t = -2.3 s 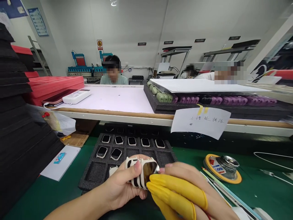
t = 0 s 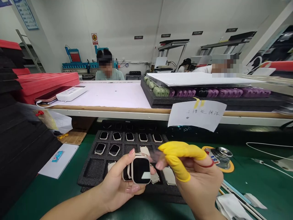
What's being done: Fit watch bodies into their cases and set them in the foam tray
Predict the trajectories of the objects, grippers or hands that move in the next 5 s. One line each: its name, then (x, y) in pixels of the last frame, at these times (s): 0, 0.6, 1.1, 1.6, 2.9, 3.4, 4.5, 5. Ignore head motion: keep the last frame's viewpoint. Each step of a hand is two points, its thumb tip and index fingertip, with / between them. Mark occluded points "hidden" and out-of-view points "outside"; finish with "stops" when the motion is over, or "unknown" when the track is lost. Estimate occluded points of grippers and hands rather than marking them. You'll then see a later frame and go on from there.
cream smartwatch body: (141, 170) (140, 172) (139, 170) (146, 171) hidden (160, 154) stops
cream smartwatch body: (131, 171) (128, 172) (128, 172) (132, 167) (137, 162) (140, 170) (140, 169) (142, 175)
cream smartwatch body: (125, 173) (123, 175) (123, 174) (126, 166) (127, 168) (128, 174) (127, 174) (130, 171)
left hand: (135, 148)/(149, 162) (132, 148)/(148, 162) (132, 148)/(146, 162) (134, 149)/(144, 161) (133, 143)/(147, 157) (135, 145)/(153, 161) (133, 148)/(149, 163) (139, 155)/(147, 163)
right hand: (161, 156)/(164, 153) (160, 173)/(160, 148) (159, 191)/(144, 179) (139, 182)/(142, 156) (139, 177)/(145, 169) (174, 144)/(174, 140) unknown

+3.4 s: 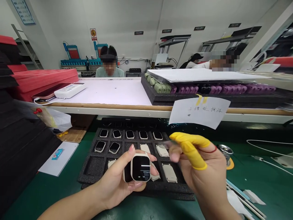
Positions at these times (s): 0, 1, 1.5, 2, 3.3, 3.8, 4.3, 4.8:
cream smartwatch body: (141, 168) (141, 167) (143, 173) (144, 161) (132, 148) stops
cream smartwatch body: (128, 172) (128, 172) (131, 169) (130, 165) (113, 161) (116, 162) (137, 166) (141, 168)
left hand: (136, 143)/(154, 159) (134, 146)/(150, 161) (140, 153)/(148, 161) (136, 142)/(141, 152) (120, 144)/(118, 149) (120, 140)/(124, 151) (137, 144)/(149, 163) (136, 143)/(155, 161)

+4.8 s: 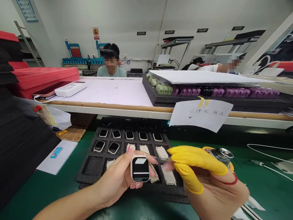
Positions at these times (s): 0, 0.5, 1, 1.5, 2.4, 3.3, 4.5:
cream smartwatch body: (140, 169) (140, 170) (140, 167) (140, 173) (94, 166) stops
cream smartwatch body: (114, 147) (114, 147) (114, 147) (114, 147) (112, 148) (120, 128) (145, 168)
cream smartwatch body: (116, 134) (116, 134) (116, 134) (116, 134) hidden (118, 133) (139, 168)
cream smartwatch body: (103, 133) (103, 133) (103, 133) (103, 133) (103, 133) (105, 134) (133, 165)
cream smartwatch body: (99, 146) (99, 146) (99, 146) (99, 146) (99, 147) hidden (128, 160)
left hand: (135, 144)/(155, 162) (133, 144)/(155, 164) (134, 144)/(148, 163) (138, 146)/(149, 161) (98, 143)/(101, 140) (108, 130)/(107, 127) (141, 149)/(146, 152)
right hand: (167, 164)/(166, 158) (173, 169)/(171, 145) (146, 190)/(139, 174) (136, 183)/(138, 160) (108, 150)/(111, 143) (114, 133)/(115, 129) (135, 176)/(129, 144)

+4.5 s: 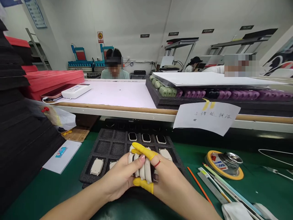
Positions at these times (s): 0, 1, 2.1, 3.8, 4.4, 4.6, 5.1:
cream smartwatch body: (148, 170) (160, 177) (159, 188) hidden (149, 181) (152, 179) (160, 190)
cream smartwatch body: (142, 169) (152, 176) (151, 187) hidden (142, 177) (144, 177) (150, 189)
cream smartwatch body: (136, 166) (144, 174) (144, 189) hidden (139, 176) (138, 176) (142, 191)
cream smartwatch body: (131, 161) (136, 173) (135, 190) hidden (131, 173) (130, 174) (133, 192)
left hand: (144, 151)/(149, 154) (162, 209)/(149, 165) (161, 193)/(168, 178) unknown
right hand: (138, 177)/(132, 145) (134, 187)/(134, 151) (151, 187)/(137, 146) unknown

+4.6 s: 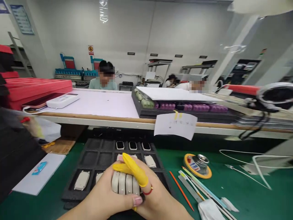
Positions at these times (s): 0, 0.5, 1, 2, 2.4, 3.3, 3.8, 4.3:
cream smartwatch body: (136, 185) (141, 194) (143, 190) (134, 183) (128, 180) (130, 177) (130, 182) (131, 180)
cream smartwatch body: (129, 184) (134, 194) (136, 191) (124, 183) (116, 182) (121, 178) (124, 176) (121, 170)
cream smartwatch body: (122, 183) (126, 196) (129, 193) (118, 182) (112, 181) (116, 178) (119, 174) (114, 169)
cream smartwatch body: (115, 182) (118, 199) (122, 200) (113, 181) (108, 179) (111, 176) (114, 173) (109, 169)
left hand: (144, 195)/(134, 166) (143, 206)/(140, 182) (142, 205)/(146, 176) (128, 170)/(136, 166) (118, 164)/(134, 171) (121, 166)/(130, 164) (129, 170)/(131, 163) (128, 167)/(125, 161)
right hand: (123, 198)/(123, 162) (147, 165)/(133, 149) (119, 213)/(123, 159) (142, 168)/(143, 166) (125, 193)/(129, 160) unknown

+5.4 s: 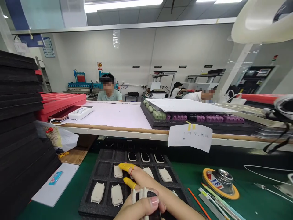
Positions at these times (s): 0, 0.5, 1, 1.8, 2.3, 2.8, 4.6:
cream smartwatch body: hidden (150, 185) (144, 184) (144, 188) (144, 188) (144, 185) (104, 168)
right hand: (128, 179)/(117, 167) (154, 214)/(149, 180) (144, 194)/(149, 190) (161, 186)/(166, 162) (167, 183)/(164, 173) (156, 208)/(146, 192) (140, 158)/(129, 159)

